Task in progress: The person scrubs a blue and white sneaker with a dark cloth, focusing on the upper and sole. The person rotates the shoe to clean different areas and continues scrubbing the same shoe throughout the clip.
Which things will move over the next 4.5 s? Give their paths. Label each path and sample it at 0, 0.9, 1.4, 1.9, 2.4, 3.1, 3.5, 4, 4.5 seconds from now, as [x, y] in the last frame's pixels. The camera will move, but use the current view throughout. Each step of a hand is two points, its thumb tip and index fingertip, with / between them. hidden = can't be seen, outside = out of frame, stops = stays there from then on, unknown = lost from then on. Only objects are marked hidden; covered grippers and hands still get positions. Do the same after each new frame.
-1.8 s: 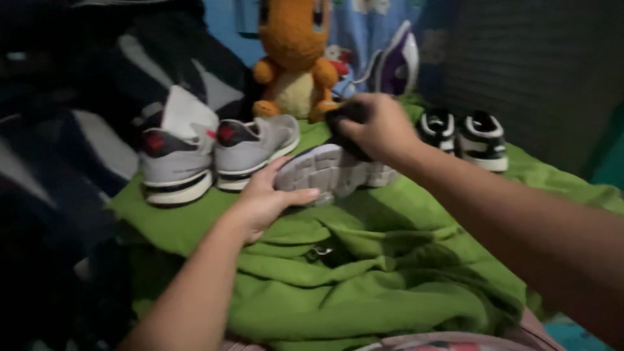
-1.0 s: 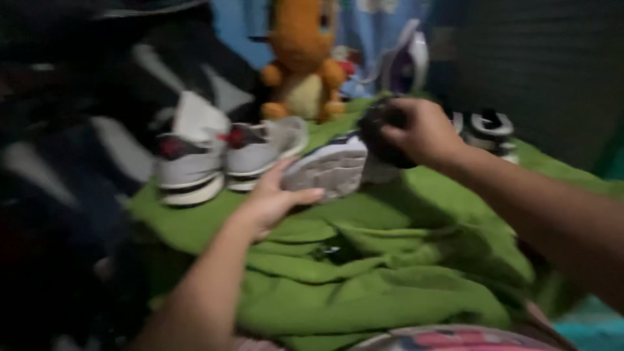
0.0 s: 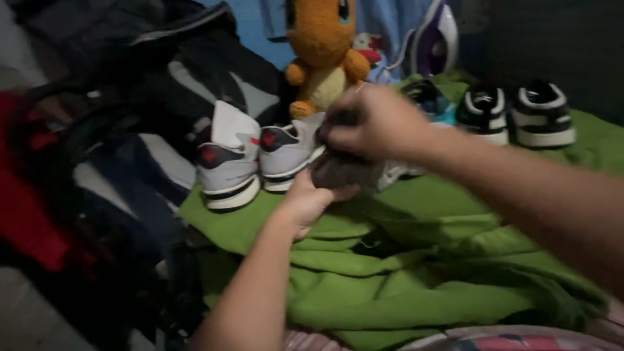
blue and white sneaker: [361, 172] [356, 159] [371, 156] [374, 159] [368, 158] [370, 151] [365, 155] [395, 175] [395, 180]
dark cloth: [337, 129] [433, 121] [440, 121] [441, 125] [418, 121] [430, 94] [432, 125] [493, 142] [446, 147]
left hand: [355, 191]/[338, 158] [331, 193]/[315, 157] [346, 190]/[325, 156] [349, 192]/[330, 156] [346, 191]/[330, 154] [339, 186]/[330, 151] [342, 189]/[328, 153] [364, 190]/[358, 156] [421, 156]/[390, 147]
right hand: [336, 140]/[333, 124] [419, 110]/[427, 101] [424, 115]/[433, 101] [425, 115]/[436, 105] [406, 114]/[412, 102] [411, 83]/[415, 73] [418, 117]/[420, 106] [488, 110]/[487, 114] [447, 121]/[448, 123]

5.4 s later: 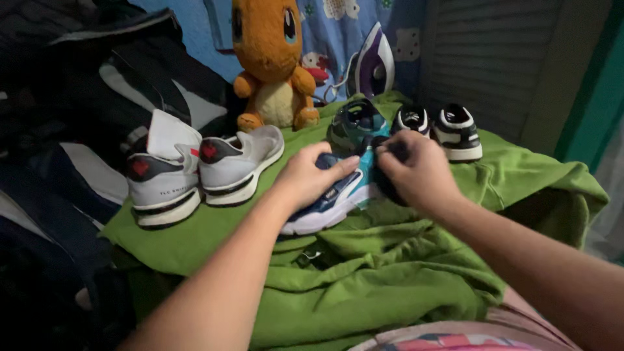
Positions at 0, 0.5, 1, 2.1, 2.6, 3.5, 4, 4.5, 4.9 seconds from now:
blue and white sneaker: [341, 191] [351, 179] [335, 200] [367, 207] [293, 195] [309, 188] [287, 199] [326, 208] [311, 195]
dark cloth: [388, 174] [409, 161] [325, 172] [324, 166] [266, 145] [360, 157] [307, 170] [286, 177] [330, 130]
left hand: [355, 165]/[339, 168] [361, 165]/[343, 122] [288, 143]/[287, 163] [266, 155]/[286, 174] [282, 185]/[258, 176] [292, 196]/[267, 181] [231, 174]/[238, 202] [247, 170]/[258, 196] [238, 175]/[249, 187]
right hand: [382, 159]/[385, 155] [395, 144]/[395, 147] [316, 183]/[316, 166] [322, 170]/[327, 154] [264, 151]/[269, 128] [355, 155]/[357, 137] [301, 166]/[304, 155] [279, 181]/[283, 165] [321, 145]/[322, 125]

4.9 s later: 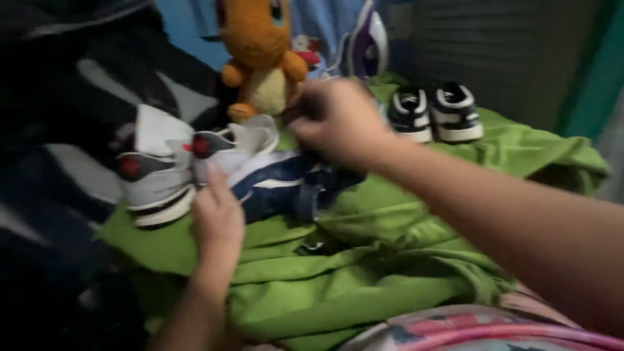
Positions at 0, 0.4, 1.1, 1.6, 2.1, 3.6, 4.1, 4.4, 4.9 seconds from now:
blue and white sneaker: [293, 185] [276, 183] [282, 160] [301, 158] [287, 158] [287, 153] [287, 180] [281, 167] [288, 185]
dark cloth: [308, 117] [338, 143] [361, 114] [313, 129] [311, 168] [290, 191] [284, 147] [314, 112] [294, 148]
left hand: [215, 168]/[229, 180] [198, 167]/[215, 179] [205, 124]/[219, 157] [260, 86]/[247, 106] [244, 108]/[226, 114] [259, 135]/[255, 152] [260, 140]/[256, 138] [258, 140]/[257, 139] [265, 146]/[263, 144]
right hand: [299, 133]/[300, 112] [324, 133]/[328, 118] [349, 94]/[351, 89] [293, 111]/[299, 104] [287, 153]/[295, 146] [298, 195]/[286, 171] [285, 144]/[288, 129] [325, 94]/[322, 102] [295, 146]/[300, 131]

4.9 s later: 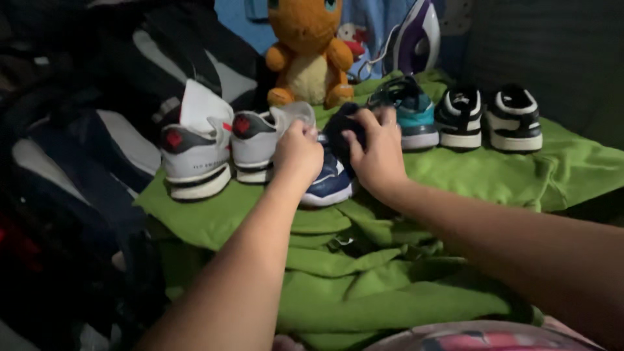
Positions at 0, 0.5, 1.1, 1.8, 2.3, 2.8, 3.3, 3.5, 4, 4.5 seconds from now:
blue and white sneaker: [330, 171] [329, 152] [332, 152] [322, 133] [323, 134] [328, 140] [320, 144] [333, 146] [347, 144] [348, 136]
dark cloth: [343, 133] [374, 153] [350, 191] [333, 162] [355, 140] [366, 128] [351, 144] [376, 151] [449, 154] [446, 151]
left hand: [311, 129]/[308, 127] [308, 126]/[304, 129] [316, 122]/[314, 119] [320, 119]/[290, 112] [326, 124]/[298, 111] [325, 128]/[297, 120] [323, 131]/[296, 127] [330, 131]/[302, 126] [322, 185]/[362, 135] [403, 105]/[374, 101]
right hand: [345, 131]/[352, 116] [366, 145]/[364, 130] [352, 186]/[347, 177] [343, 171]/[344, 155] [351, 127]/[356, 119] [357, 114]/[367, 106] [345, 126]/[358, 123] [371, 131]/[379, 127] [447, 126]/[443, 128] [445, 124]/[441, 125]

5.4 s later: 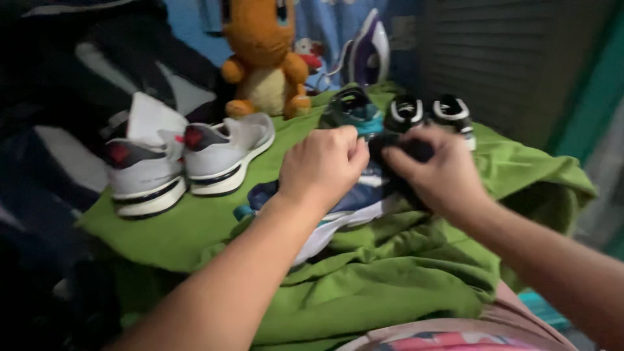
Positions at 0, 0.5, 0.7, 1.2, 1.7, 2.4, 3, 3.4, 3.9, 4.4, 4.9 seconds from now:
blue and white sneaker: [336, 205] [339, 206] [341, 204] [330, 169] [343, 142] [337, 146] [348, 165] [342, 159] [324, 138] [320, 143] [333, 152]
dark cloth: [402, 166] [409, 171] [409, 172] [420, 124] [416, 91] [371, 117] [377, 133] [376, 124] [411, 126] [395, 99] [384, 149]
left hand: [368, 147]/[356, 154] [370, 156]/[361, 162] [369, 152]/[357, 160] [346, 104]/[334, 119] [337, 108]/[288, 62] [356, 168]/[313, 139] [356, 190]/[317, 129] [359, 181]/[294, 117] [330, 156]/[308, 122] [328, 90]/[321, 82] [368, 106]/[337, 98]
right hand: [391, 156]/[396, 157] [396, 150]/[400, 156] [394, 146]/[397, 151] [415, 85]/[406, 89] [401, 60]/[395, 65] [361, 112]/[354, 92] [364, 125]/[367, 110] [363, 111]/[360, 90] [404, 97]/[405, 95] [391, 66]/[382, 72] [405, 99]/[386, 111]

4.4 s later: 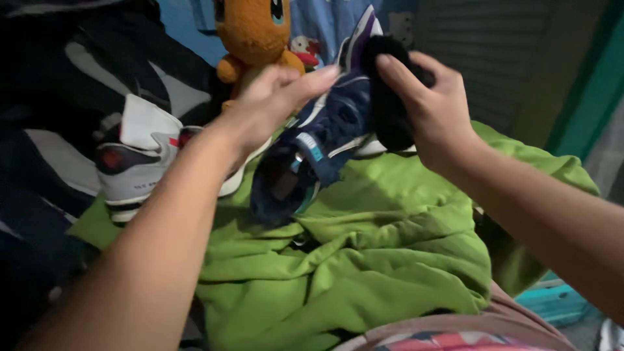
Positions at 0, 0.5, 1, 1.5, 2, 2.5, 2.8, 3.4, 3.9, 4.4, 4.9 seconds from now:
blue and white sneaker: [317, 141] [330, 150] [327, 137] [333, 145] [324, 150] [322, 161] [331, 165] [331, 158] [339, 160] [328, 170] [317, 176]
dark cloth: [392, 96] [381, 147] [368, 67] [376, 100] [381, 163] [366, 111] [358, 113] [402, 126] [396, 120] [394, 139] [369, 138]
left hand: [324, 87]/[317, 80] [364, 104]/[334, 96] [346, 90]/[306, 76] [354, 98]/[316, 89] [342, 108]/[313, 102] [328, 124]/[294, 129] [334, 134]/[308, 136] [341, 133]/[306, 140] [349, 140]/[316, 143] [332, 192]/[276, 157] [324, 200]/[272, 166]
right hand: [387, 63]/[379, 69] [402, 96]/[383, 108] [348, 57]/[341, 51] [367, 89]/[358, 66] [381, 123]/[366, 133] [354, 82]/[355, 73] [351, 89]/[356, 81] [397, 92]/[396, 97] [387, 90]/[389, 98] [385, 116]/[387, 113] [356, 131]/[359, 118]

